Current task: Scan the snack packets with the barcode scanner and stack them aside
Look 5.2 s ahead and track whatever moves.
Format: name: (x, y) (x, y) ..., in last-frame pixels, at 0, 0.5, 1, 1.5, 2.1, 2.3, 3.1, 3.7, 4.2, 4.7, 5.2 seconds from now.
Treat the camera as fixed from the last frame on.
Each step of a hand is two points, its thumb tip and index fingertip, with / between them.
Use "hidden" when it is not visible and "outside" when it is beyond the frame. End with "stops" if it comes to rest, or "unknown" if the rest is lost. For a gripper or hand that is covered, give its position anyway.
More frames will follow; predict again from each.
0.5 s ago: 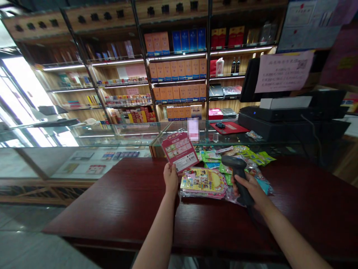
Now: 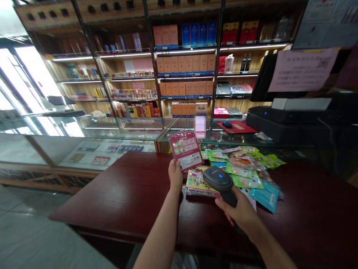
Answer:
black barcode scanner: (222, 185) (222, 183) (226, 182) (230, 168) (243, 170) (246, 170) (242, 171) stops
dark pink packet with white label: (186, 150) (188, 150) (188, 151) (186, 152) (168, 150) (163, 151) (160, 166) (160, 167) (160, 166) (160, 165) (170, 167)
left hand: (181, 160)/(181, 160) (181, 160)/(182, 160) (181, 160)/(182, 161) (179, 162)/(179, 162) (158, 160)/(159, 159) (154, 161)/(155, 160) (148, 169)/(150, 170) (149, 170)/(145, 167) (159, 175)/(151, 171) (158, 174)/(153, 171) (169, 176)/(162, 174)
right hand: (214, 197)/(219, 194) (213, 192)/(217, 189) (215, 192)/(222, 193) (222, 173)/(223, 169) (236, 173)/(237, 176) (238, 173)/(236, 169) (236, 174)/(234, 170) (235, 175)/(235, 174) (236, 175)/(234, 171) (236, 175)/(235, 173) (236, 175)/(234, 169)

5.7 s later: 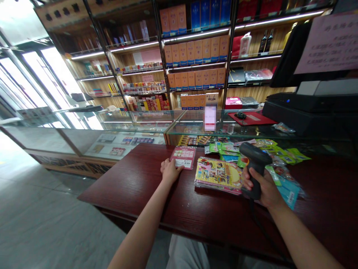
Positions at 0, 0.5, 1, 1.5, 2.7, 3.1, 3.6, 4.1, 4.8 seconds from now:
black barcode scanner: (256, 165) (258, 163) (265, 163) (251, 166) (267, 163) (238, 169) (234, 172) (237, 170) (246, 168)
dark pink packet with white label: (183, 158) (174, 159) stops
yellow packet: (218, 174) (218, 174) (219, 170) (181, 137) (221, 160) (190, 138) (193, 139) (192, 139) (182, 135)
light pink packet: hidden hidden (223, 175) (194, 141) (218, 173) stops
left hand: (183, 166)/(176, 163) (220, 190)/(221, 171) (201, 175)/(210, 170) (182, 148)/(186, 154) (203, 163)/(206, 159) (190, 150)/(189, 148) (193, 151)/(192, 150) (193, 151)/(191, 149) (175, 149)/(178, 146)
right hand: (248, 169)/(246, 163) (251, 167)/(250, 166) (257, 166)/(255, 164) (245, 176)/(243, 177) (268, 169)/(255, 164) (231, 176)/(233, 176) (227, 179)/(227, 176) (231, 176)/(230, 174) (239, 172)/(240, 174)

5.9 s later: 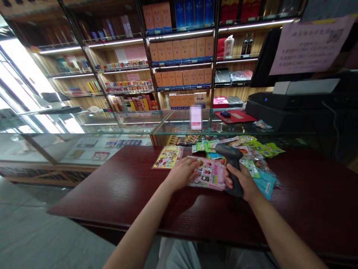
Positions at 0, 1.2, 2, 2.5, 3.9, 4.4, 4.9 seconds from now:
black barcode scanner: (232, 163) (230, 165) (218, 172) (221, 169) (226, 167) stops
light pink packet: (208, 173) (178, 143) (179, 143) (178, 143) (168, 156) (162, 143) (169, 156)
left hand: (199, 174)/(201, 164) (174, 150)/(175, 149) (176, 149)/(178, 149) (176, 150)/(176, 150) (172, 158)/(174, 157) (157, 150)/(151, 143) (160, 155)/(157, 154)
right hand: (226, 165)/(224, 164) (225, 170)/(226, 176) (213, 179)/(213, 176) (215, 175)/(216, 173) (220, 172)/(220, 171) stops

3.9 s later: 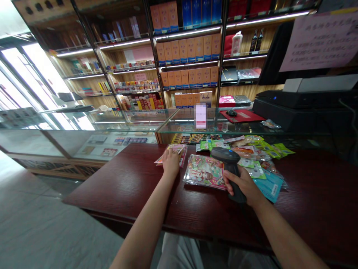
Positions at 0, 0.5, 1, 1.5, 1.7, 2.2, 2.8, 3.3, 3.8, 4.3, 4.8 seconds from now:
black barcode scanner: (229, 166) (229, 166) (229, 166) (236, 163) (240, 162) (247, 161) (234, 164) (222, 169) (226, 167) stops
light pink packet: (171, 153) (166, 141) (172, 154) (172, 155) (172, 155) (172, 155) (172, 155) (172, 155) (172, 155) (172, 155) hidden
dark pink packet with white label: (205, 172) (205, 172) (205, 172) (205, 172) (212, 172) (210, 169) (173, 139) (182, 142) (180, 143) (167, 146) (171, 154)
left hand: (176, 155)/(177, 155) (161, 147)/(156, 140) (164, 152)/(161, 152) (206, 183)/(207, 168) (200, 184)/(207, 174) (189, 173)/(200, 166) (170, 149)/(171, 150) (179, 151)/(180, 150) (178, 152)/(178, 150) (163, 151)/(161, 147) (160, 155)/(157, 152)
right hand: (223, 171)/(223, 170) (222, 170)/(223, 170) (222, 171)/(223, 169) (230, 167)/(227, 163) (234, 165)/(231, 161) (243, 163)/(237, 158) (230, 170)/(228, 170) (216, 176)/(217, 173) (220, 172)/(222, 171) (221, 171)/(222, 170) (221, 172)/(223, 173)

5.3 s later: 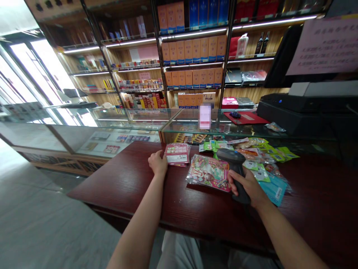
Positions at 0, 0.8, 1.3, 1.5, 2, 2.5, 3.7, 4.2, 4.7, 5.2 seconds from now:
black barcode scanner: (234, 167) (244, 163) (252, 163) (253, 162) (247, 164) (231, 168) (235, 167) stops
dark pink packet with white label: (177, 153) (184, 156) (184, 156) (184, 156) (184, 156) (184, 156) (184, 156) hidden hidden hidden
dark pink packet with white label: (209, 173) (209, 173) (216, 170) (215, 167) (196, 140) (188, 141) (168, 138) (176, 152) stops
left hand: (165, 154)/(163, 151) (205, 185)/(210, 171) (198, 177)/(209, 168) (196, 172)/(205, 164) (184, 150)/(183, 148) (184, 150)/(182, 149) (164, 146)/(161, 144) (168, 155)/(164, 154) (192, 159)/(179, 154) (189, 160)/(172, 154)
right hand: (228, 170)/(230, 173) (238, 165)/(236, 165) (247, 166)/(240, 161) (250, 166)/(242, 161) (243, 169)/(238, 167) (225, 174)/(226, 173) (228, 171)/(226, 169) (229, 170)/(229, 170) (229, 170)/(230, 172) (230, 170)/(232, 175)

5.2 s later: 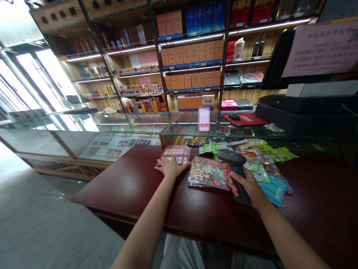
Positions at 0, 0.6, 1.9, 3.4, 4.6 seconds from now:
black barcode scanner: (235, 168) (237, 167) (252, 156) (237, 164) (237, 165)
dark pink packet with white label: (209, 173) (209, 173) (203, 142) (191, 140) (178, 156)
left hand: (189, 163)/(172, 156) (189, 165)/(177, 158) (189, 153)/(193, 152) (186, 148)/(186, 152) (167, 157)/(163, 155)
right hand: (229, 171)/(232, 176) (230, 170)/(231, 171) (245, 157)/(244, 159) (231, 168)/(231, 167) (231, 168)/(230, 167)

